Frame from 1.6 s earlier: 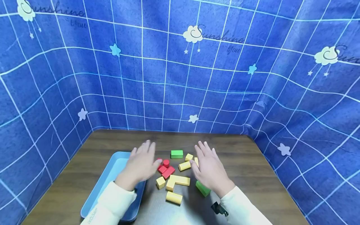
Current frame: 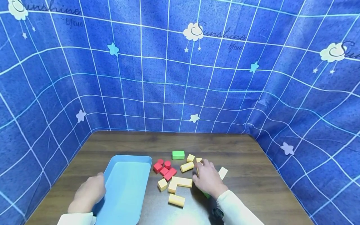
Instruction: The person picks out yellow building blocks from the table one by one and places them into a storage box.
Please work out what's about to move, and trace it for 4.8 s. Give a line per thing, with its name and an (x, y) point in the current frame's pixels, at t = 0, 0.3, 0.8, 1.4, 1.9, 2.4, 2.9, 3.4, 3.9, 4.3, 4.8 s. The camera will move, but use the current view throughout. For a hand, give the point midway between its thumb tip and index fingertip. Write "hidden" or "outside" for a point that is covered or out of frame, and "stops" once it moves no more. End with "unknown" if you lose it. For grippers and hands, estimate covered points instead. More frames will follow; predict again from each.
long flat yellow block: (199, 164) (199, 164) (198, 162) (199, 162) (197, 168) (197, 166) (194, 167) (186, 168) (180, 168) (176, 169) (170, 171)
right hand: (191, 171) (190, 172) (191, 174) (193, 174) (195, 171) (197, 167) (193, 167) (185, 169) (179, 169) (175, 170) (170, 172)

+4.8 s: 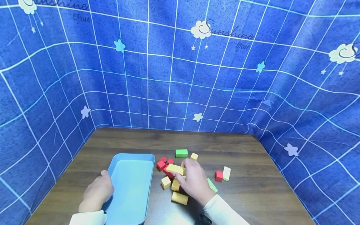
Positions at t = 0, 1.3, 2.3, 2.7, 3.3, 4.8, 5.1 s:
long flat yellow block: (176, 169) (162, 176) (158, 178) (153, 181) (149, 183) (139, 187) (137, 189)
right hand: (175, 170) (160, 178) (155, 180) (152, 182) (150, 185) (140, 189) (138, 191)

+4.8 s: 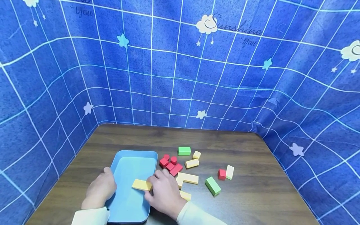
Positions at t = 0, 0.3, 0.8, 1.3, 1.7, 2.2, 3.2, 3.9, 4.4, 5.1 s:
long flat yellow block: (142, 185) (140, 186) (138, 190) (137, 192) stops
right hand: (143, 187) (141, 189) (141, 192) (141, 195) (141, 196) (141, 195) (153, 181) (164, 175) (170, 175) (172, 174)

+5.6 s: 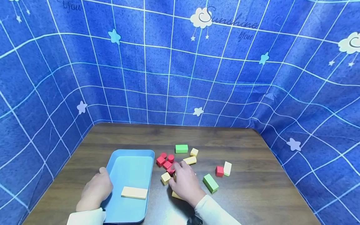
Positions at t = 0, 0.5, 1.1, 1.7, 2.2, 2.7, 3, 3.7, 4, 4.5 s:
short yellow block: (174, 178) (175, 177) (175, 175) (170, 173) (165, 174) (163, 174) (162, 174) (159, 175) (158, 175) (156, 176)
right hand: (169, 173) (169, 175) (168, 175) (165, 173) (160, 174) (157, 174) (156, 175) (153, 175) (153, 175) (150, 176)

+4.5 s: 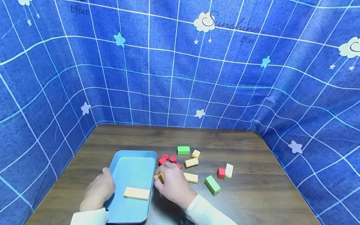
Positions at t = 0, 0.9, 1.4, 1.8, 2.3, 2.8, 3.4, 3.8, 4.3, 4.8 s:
short yellow block: (159, 176) (156, 179) (154, 180) (153, 180) (151, 181) (148, 183) (147, 185) (146, 187) stops
right hand: (153, 177) (150, 179) (148, 180) (147, 180) (145, 181) (143, 184) (141, 187) stops

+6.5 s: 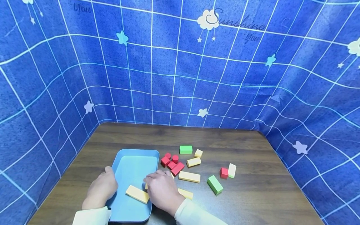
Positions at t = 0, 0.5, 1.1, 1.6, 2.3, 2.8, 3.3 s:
right hand: (142, 183) (142, 181) (143, 179) (143, 180) (146, 177) (152, 173) (159, 167)

